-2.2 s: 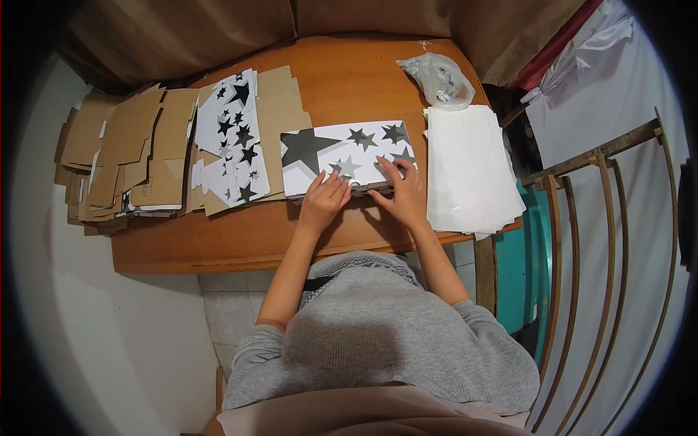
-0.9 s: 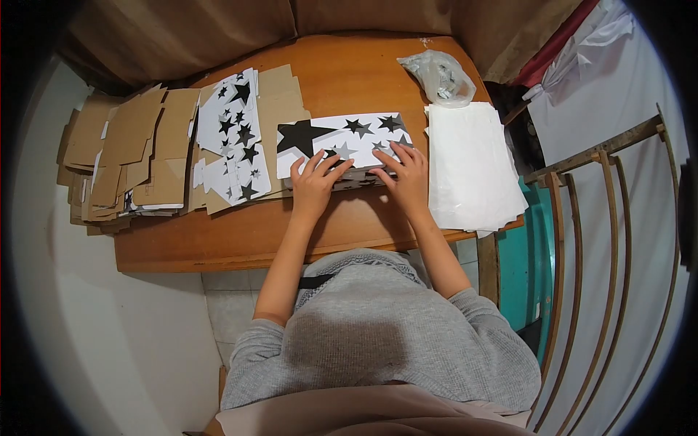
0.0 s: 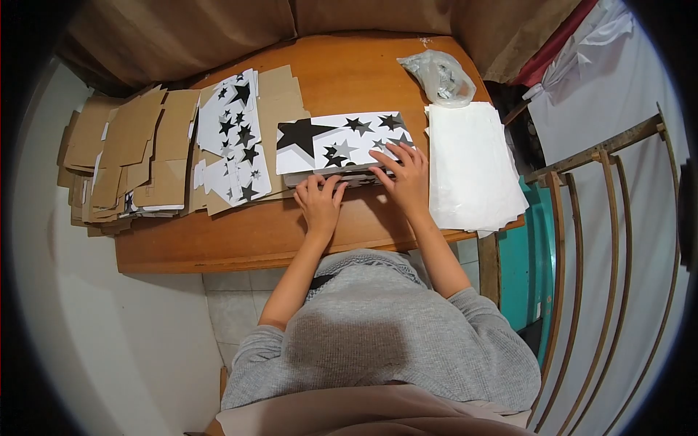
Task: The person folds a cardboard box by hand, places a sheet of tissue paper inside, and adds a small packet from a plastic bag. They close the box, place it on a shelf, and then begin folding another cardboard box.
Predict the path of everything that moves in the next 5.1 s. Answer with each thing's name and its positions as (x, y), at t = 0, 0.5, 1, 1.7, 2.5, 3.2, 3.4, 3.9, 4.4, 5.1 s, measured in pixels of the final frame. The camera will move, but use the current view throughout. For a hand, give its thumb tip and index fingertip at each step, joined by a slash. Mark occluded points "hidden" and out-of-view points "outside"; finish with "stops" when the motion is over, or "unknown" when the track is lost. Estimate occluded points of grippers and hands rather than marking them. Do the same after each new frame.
left hand: (344, 185)/(337, 178) (342, 184)/(342, 179) (340, 187)/(340, 182) (343, 187)/(349, 178) (348, 184)/(347, 176) (352, 182)/(352, 177) (352, 182)/(351, 178) (353, 184)/(351, 181) (355, 179)/(346, 170) (349, 178)/(342, 156)
right hand: (374, 169)/(375, 153) (376, 172)/(370, 159) (375, 174)/(369, 164) stops

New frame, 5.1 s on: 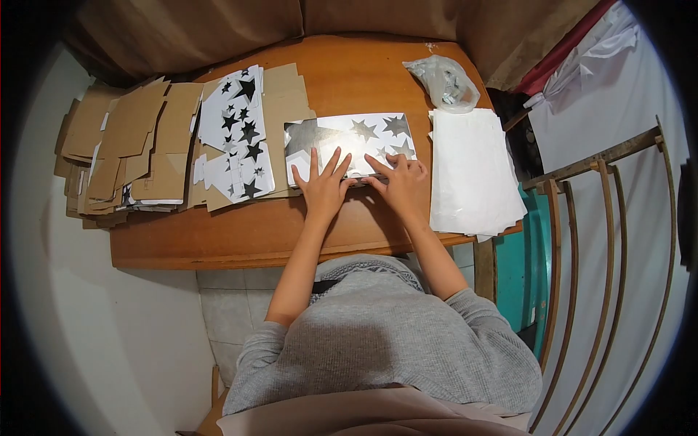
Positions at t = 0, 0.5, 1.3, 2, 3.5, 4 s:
white star-patterned cardboard box: (349, 148) (350, 148) (347, 150) (336, 181) outside hidden
left hand: (354, 179)/(348, 157) (355, 178)/(349, 156) (303, 175)/(281, 174) (262, 174)/(248, 159) outside unknown
right hand: (366, 179)/(369, 158) (366, 176)/(370, 156) (403, 162)/(400, 158) (406, 192)/(393, 178) outside unknown

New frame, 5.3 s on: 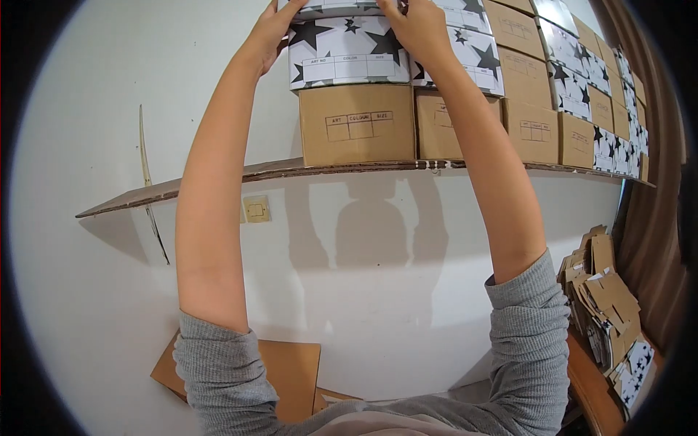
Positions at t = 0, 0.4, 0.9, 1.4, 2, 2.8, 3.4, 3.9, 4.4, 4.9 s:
left hand: outside/(296, 1) outside (331, 117)/(309, 90) outside unknown
right hand: outside (379, 4)/outside (445, 131)/(458, 111) outside unknown

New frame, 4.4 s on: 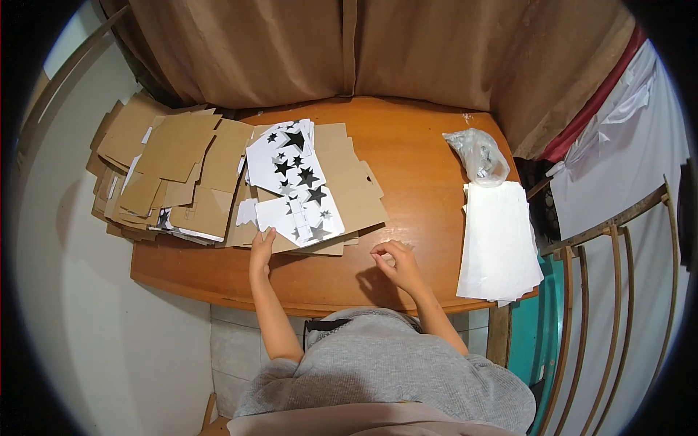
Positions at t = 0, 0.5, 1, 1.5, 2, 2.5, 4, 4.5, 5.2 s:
white star-patterned cardboard box: (313, 187) (348, 204) (356, 206) (360, 211) (363, 214) (364, 217) (367, 215) (365, 220) (377, 224)
left hand: (275, 229)/(270, 225) (323, 252)/(323, 241) (340, 253)/(339, 254) (334, 228)/(312, 208) (327, 221)/(305, 189) (326, 219)/(313, 186) (329, 216)/(310, 191) (359, 238)/(349, 207) (374, 246)/(375, 223)
right hand: (376, 257)/(376, 253) (339, 263)/(337, 231) (361, 246)/(363, 238) (415, 236)/(416, 233) (406, 268)/(435, 251) (421, 272)/(406, 246) (411, 243)/(396, 248) (400, 262)/(436, 218) (416, 221)/(414, 215)

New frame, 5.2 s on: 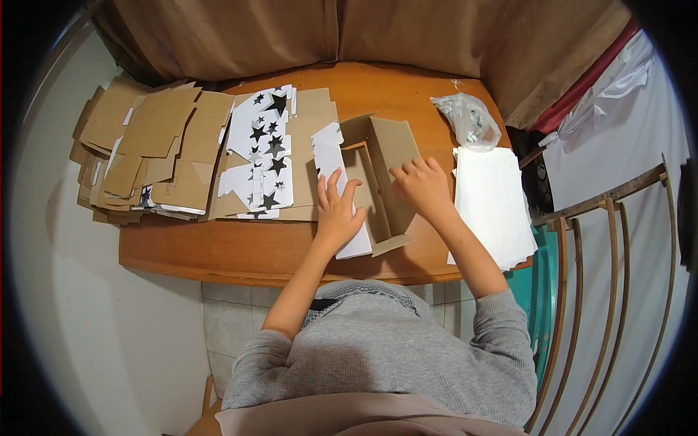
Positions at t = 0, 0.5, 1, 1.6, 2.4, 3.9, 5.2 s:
left hand: (358, 209)/(358, 185) (366, 216)/(362, 193) (360, 199)/(359, 186) (355, 197)/(354, 187) (356, 205)/(354, 191) (360, 210)/(345, 175) (359, 205)/(331, 178)
right hand: (402, 181)/(400, 175) (363, 140)/(350, 112) (413, 262)/(381, 246) (379, 223)/(388, 212) (382, 217)/(395, 215) (373, 171)/(356, 166) (367, 217)/(353, 185)

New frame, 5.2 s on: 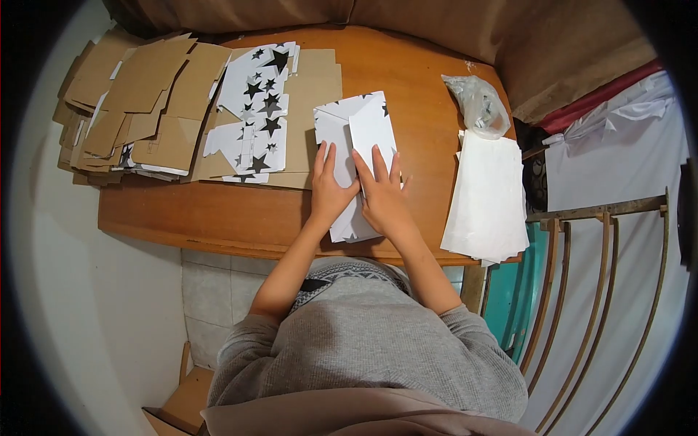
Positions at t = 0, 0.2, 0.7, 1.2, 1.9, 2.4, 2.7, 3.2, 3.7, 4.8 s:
white star-patterned cardboard box: (358, 167) (361, 169) (360, 171) (359, 170) (358, 172) (357, 171) (359, 171) (355, 169) (383, 137) (382, 163)
left hand: (359, 178)/(331, 145) (362, 180)/(337, 145) (354, 179)/(335, 145) (352, 180)/(337, 145) (356, 181)/(338, 145) (358, 183)/(337, 144) (358, 182)/(334, 143) (344, 180)/(319, 148) (294, 159)/(287, 135) (315, 165)/(323, 169)
right hand: (367, 192)/(356, 156) (369, 192)/(361, 158) (372, 202)/(363, 165) (363, 207)/(360, 162) (364, 209)/(360, 172) (368, 200)/(358, 166) (385, 183)/(410, 153) (379, 185)/(398, 152) (398, 203)/(383, 169) (440, 183)/(444, 174)

